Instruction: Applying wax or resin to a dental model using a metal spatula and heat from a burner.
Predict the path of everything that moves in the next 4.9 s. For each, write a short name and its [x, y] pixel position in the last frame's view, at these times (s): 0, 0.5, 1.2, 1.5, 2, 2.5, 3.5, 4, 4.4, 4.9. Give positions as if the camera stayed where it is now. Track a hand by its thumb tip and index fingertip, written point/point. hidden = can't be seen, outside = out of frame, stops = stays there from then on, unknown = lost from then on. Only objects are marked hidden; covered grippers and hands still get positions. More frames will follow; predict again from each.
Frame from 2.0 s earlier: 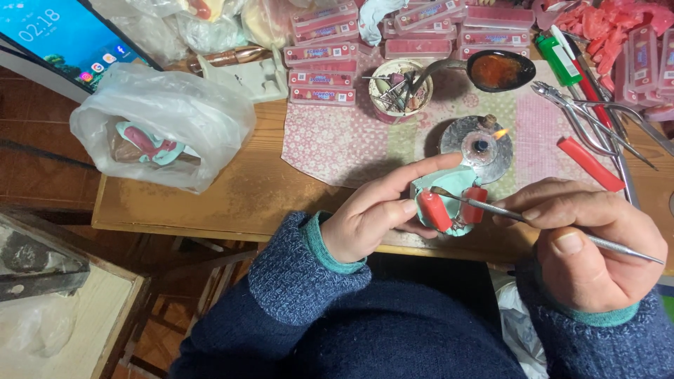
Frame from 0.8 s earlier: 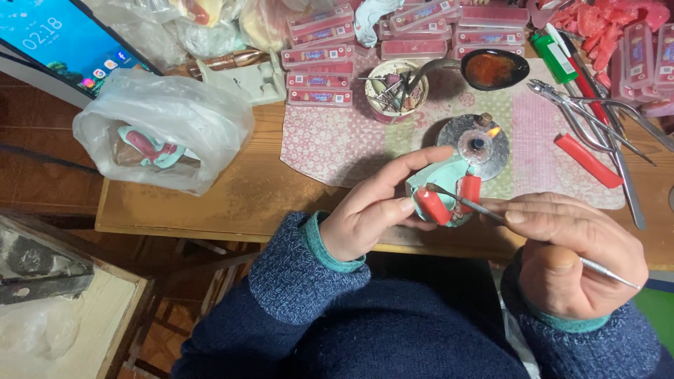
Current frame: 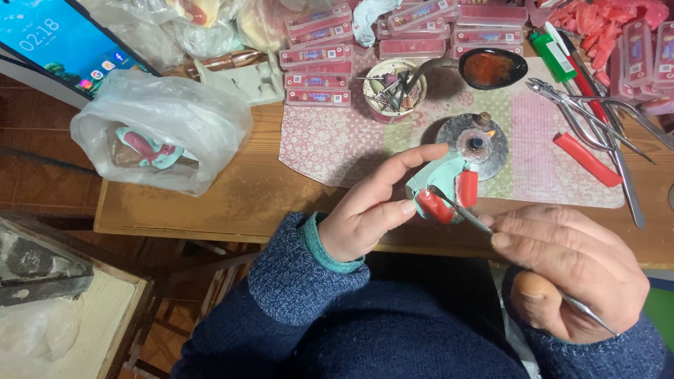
metal wax spatula with pointed end: [523, 261] [499, 277] [484, 273] [521, 254] [500, 254] [505, 254] [551, 166] [554, 167] [557, 168] [519, 222]
right hand: [519, 266]/[511, 235] [462, 286]/[480, 246] [448, 285]/[468, 246] [523, 270]/[508, 236] [514, 283]/[494, 240] [517, 287]/[499, 248] [577, 165]/[548, 162] [579, 168]/[550, 169] [577, 168]/[549, 169] [548, 228]/[522, 221]

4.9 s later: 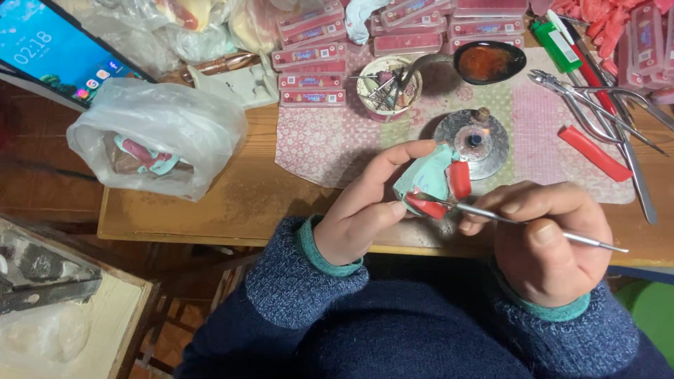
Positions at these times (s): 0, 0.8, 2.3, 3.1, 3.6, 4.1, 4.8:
metal wax spatula with pointed end: [518, 222] [531, 220] [501, 239] [503, 242] [513, 245] [517, 247] [545, 164]
left hand: [400, 209]/[430, 148] [398, 212]/[429, 147] [400, 214]/[421, 146] [401, 212]/[423, 149] [401, 212]/[423, 150] [399, 213]/[422, 144] [381, 184]/[421, 152]
right hand: [548, 229]/[522, 221] [553, 221]/[518, 219] [533, 259]/[494, 230] [531, 259]/[496, 230] [542, 260]/[505, 233] [544, 262]/[507, 239] [572, 160]/[545, 167]

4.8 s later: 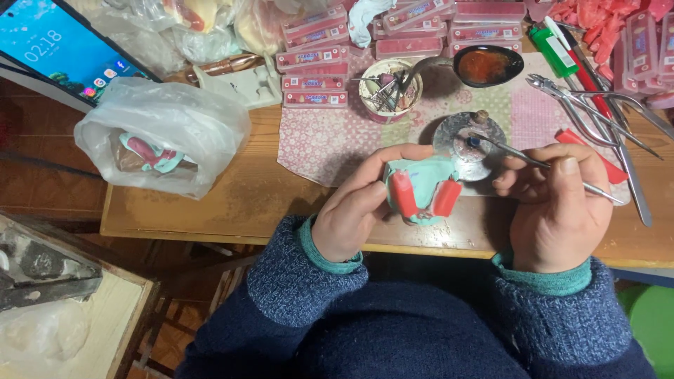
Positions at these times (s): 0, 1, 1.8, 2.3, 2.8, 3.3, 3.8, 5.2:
mint-green dental model with red wax blocks: [423, 188] [392, 191] [403, 196] [401, 190] [410, 183] stops
metal wax spatula with pointed end: [543, 166] [547, 172] [503, 233] [581, 100] [566, 148] [501, 218] [511, 220] [500, 212]
left hand: [384, 183]/[423, 153] [362, 165]/[414, 171] [391, 182]/[411, 165] [381, 175]/[411, 163] [391, 174]/[410, 151] stops
right hand: [570, 162]/[543, 169] [574, 168]/[547, 176] [510, 250]/[484, 226] [603, 92]/[578, 104] [596, 146]/[562, 160] [531, 225]/[506, 218] [537, 229]/[506, 218] [516, 229]/[495, 220]

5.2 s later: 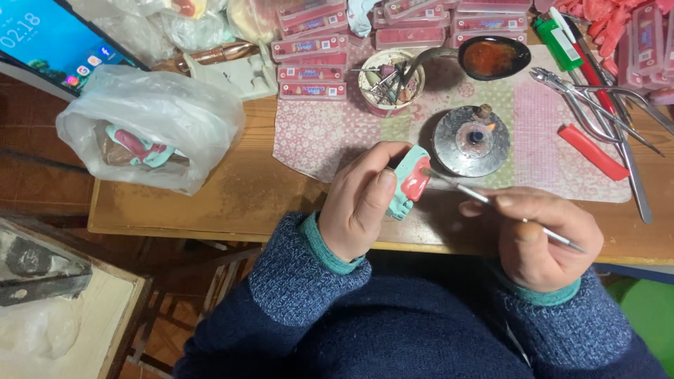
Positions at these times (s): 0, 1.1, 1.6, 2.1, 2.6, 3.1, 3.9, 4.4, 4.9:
mint-green dental model with red wax blocks: [410, 182] [420, 183] [406, 179] [416, 178] [405, 180] [415, 184] [420, 188] [417, 186] [426, 194]
metal wax spatula with pointed end: [503, 210] [571, 183] [604, 107] [553, 169] [533, 160] stops
long double-ended metal wax carver: [602, 75] [602, 75] [602, 75] [602, 75] [602, 75] [602, 75] [625, 104] [614, 188] [592, 228]
left hand: [390, 171]/[413, 150] [402, 173]/[424, 151] [379, 155]/[416, 140] [374, 167]/[422, 139] [410, 185]/[415, 158] [419, 193]/[422, 162] [426, 198]/[430, 169] stops
right hand: [522, 228]/[499, 218] [576, 179]/[553, 171] [626, 105]/[611, 98] [573, 186]/[571, 170] outside [662, 121]/[654, 112] [641, 134]/[656, 121] [640, 218]/[636, 192] [526, 221]/[564, 215]

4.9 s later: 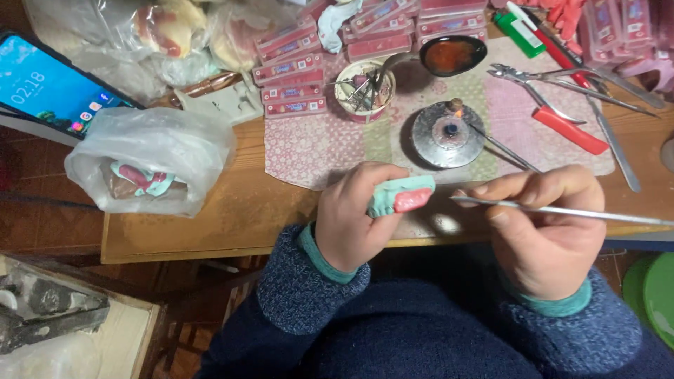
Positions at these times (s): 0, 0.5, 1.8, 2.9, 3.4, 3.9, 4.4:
mint-green dental model with red wax blocks: [401, 197] [410, 204] [411, 206] [404, 205] [401, 204] [389, 196] [384, 187]
long double-ended metal wax carver: [569, 212] [529, 255] [528, 268] [551, 260] [531, 262] [508, 263] [487, 267]
left hand: [403, 200]/[399, 171] [406, 206]/[417, 175] [404, 203]/[413, 182] [403, 203]/[409, 181] [404, 206]/[404, 181] [405, 197]/[391, 174] [397, 188]/[385, 168]
right hand: [496, 211]/[530, 201] [452, 235]/[475, 229] [445, 234]/[468, 235] [462, 229]/[491, 232] [455, 228]/[485, 235] [445, 222]/[471, 228] [431, 215]/[457, 223]

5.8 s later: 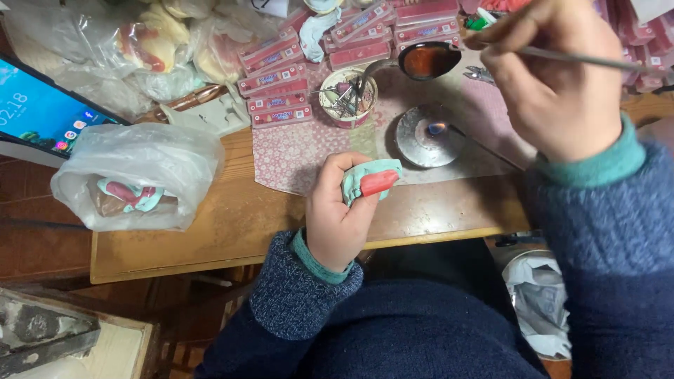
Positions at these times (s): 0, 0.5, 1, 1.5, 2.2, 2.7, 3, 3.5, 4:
mint-green dental model with red wax blocks: [373, 181] [365, 183] [378, 207] [399, 221] [396, 204] [399, 197] [395, 203] stops
long double-ended metal wax carver: [569, 58] [531, 7] [559, 166] [494, 233] [509, 220] [527, 224] [516, 209] [506, 226] [509, 232]
left hand: [378, 183]/[368, 162] [375, 185]/[357, 164] [399, 212]/[365, 190] [423, 227]/[396, 194] [406, 213]/[392, 177] [383, 193]/[402, 172] [376, 200]/[401, 177] [379, 197]/[407, 174] [378, 205]/[401, 183]
right hand: [514, 43]/[527, 56] [478, 41]/[491, 40] [513, 139]/[528, 135] [443, 211]/[452, 201] [456, 191]/[445, 177] [471, 208]/[476, 201] [453, 210]/[475, 201] [442, 219]/[463, 213] [439, 222]/[463, 216]

